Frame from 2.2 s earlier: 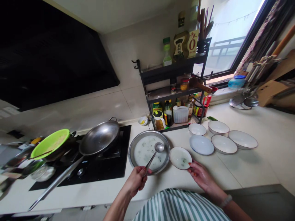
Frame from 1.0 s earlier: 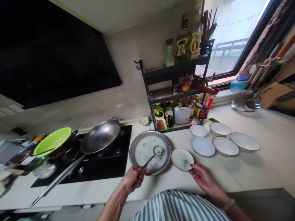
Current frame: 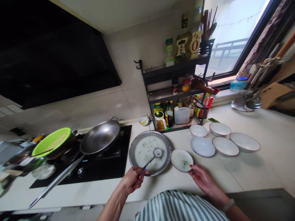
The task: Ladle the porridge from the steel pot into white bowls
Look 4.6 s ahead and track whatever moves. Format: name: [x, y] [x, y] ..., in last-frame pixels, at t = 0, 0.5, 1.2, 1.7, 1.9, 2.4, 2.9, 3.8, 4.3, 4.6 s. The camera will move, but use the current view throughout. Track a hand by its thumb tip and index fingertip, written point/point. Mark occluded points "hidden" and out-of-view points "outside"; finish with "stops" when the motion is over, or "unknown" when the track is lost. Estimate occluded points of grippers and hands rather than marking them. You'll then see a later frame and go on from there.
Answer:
steel ladle: [152, 160] [160, 158] [162, 152] [149, 158] [149, 160] [147, 160] [149, 160] [153, 159] [168, 162] [169, 160]
left hand: [146, 168]/[147, 173] [154, 167]/[154, 174] [154, 168]/[157, 173] [145, 169]/[147, 174] [146, 168]/[147, 173] [145, 168]/[144, 173] [145, 169]/[146, 173] [147, 169]/[148, 174] [160, 175]/[160, 182] [159, 179]/[161, 181]

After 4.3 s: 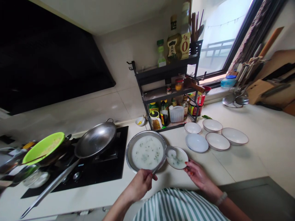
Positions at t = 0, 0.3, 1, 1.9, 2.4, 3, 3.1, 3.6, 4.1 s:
steel ladle: [164, 160] [165, 158] [143, 155] [145, 158] [146, 157] [155, 156] [159, 157] [162, 155] [147, 154]
left hand: [156, 173]/[157, 180] [155, 177]/[157, 178] [143, 165]/[143, 169] [141, 167]/[142, 169] [142, 166]/[143, 170] [148, 167]/[150, 173] [152, 168]/[154, 176] [155, 173]/[156, 177] [144, 166]/[145, 171]

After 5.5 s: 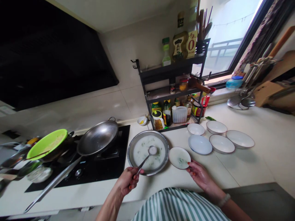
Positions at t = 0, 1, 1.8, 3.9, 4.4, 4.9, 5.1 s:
steel ladle: [146, 158] [167, 158] [151, 154] hidden [141, 158] [146, 161] [145, 161]
white bowl with brown rim: [180, 158] [180, 159] [180, 156] [174, 133] stops
pale blue shallow bowl: [200, 145] [200, 145] [200, 145] [200, 145] [200, 145] [196, 149] [193, 150]
left hand: [141, 168]/[142, 171] [155, 176]/[159, 178] [145, 166]/[148, 170] unknown
right hand: [188, 163]/[191, 163] [188, 163]/[190, 161] [188, 162]/[189, 160] [180, 151]/[182, 152] [197, 153]/[199, 149] [197, 158]/[201, 156] [197, 159]/[200, 157]

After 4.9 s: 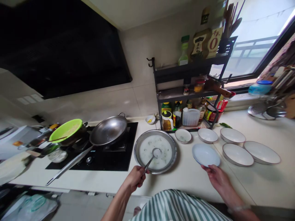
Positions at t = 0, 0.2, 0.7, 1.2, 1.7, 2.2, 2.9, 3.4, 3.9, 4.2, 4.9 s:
steel ladle: [152, 160] [151, 160] [150, 158] [152, 158] [153, 158] [166, 161] [170, 156] [154, 158] [154, 159] [154, 158] [157, 158]
pale blue shallow bowl: [206, 155] [203, 156] [193, 160] [189, 164] stops
left hand: [146, 168]/[149, 173] [146, 168]/[147, 173] [146, 167]/[147, 172] [147, 167]/[147, 171] [148, 167]/[148, 172] [158, 169]/[160, 177] [160, 171]/[163, 176] [151, 169]/[152, 174] stops
right hand: [206, 165]/[211, 163] [206, 166]/[211, 165] [201, 168]/[204, 166] [197, 172]/[201, 170] [198, 173]/[201, 171] [198, 174]/[199, 171] [200, 173]/[202, 171] [200, 172]/[202, 170] [199, 174]/[201, 172] [198, 173]/[201, 173] [197, 172]/[201, 172]

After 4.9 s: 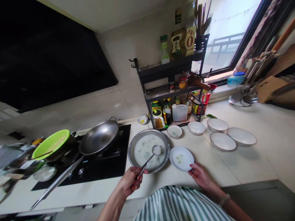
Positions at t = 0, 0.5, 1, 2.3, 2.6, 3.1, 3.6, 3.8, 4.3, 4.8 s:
steel ladle: [150, 158] [165, 161] [164, 155] [149, 159] [149, 159] [150, 157] [164, 161] [166, 159] [153, 154] [152, 159]
left hand: [145, 168]/[146, 172] [158, 170]/[160, 177] [158, 171]/[159, 174] [143, 169]/[146, 172] [143, 169]/[145, 171] [144, 168]/[145, 172] [157, 170]/[159, 177] [159, 176]/[161, 179] [148, 164]/[150, 170] [149, 168]/[150, 174]

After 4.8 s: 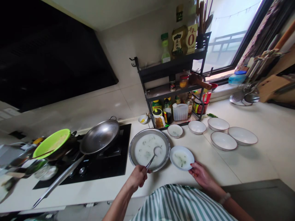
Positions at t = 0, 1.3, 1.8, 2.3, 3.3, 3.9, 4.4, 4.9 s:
steel ladle: [153, 158] [156, 157] [169, 159] [154, 151] [151, 158] [151, 156] [165, 161] [166, 158]
left hand: [150, 167]/[150, 173] [149, 168]/[151, 172] [159, 174]/[162, 177] [149, 164]/[152, 170] [146, 167]/[147, 171] [146, 166]/[146, 170] [157, 169]/[159, 177] [159, 175]/[160, 177]

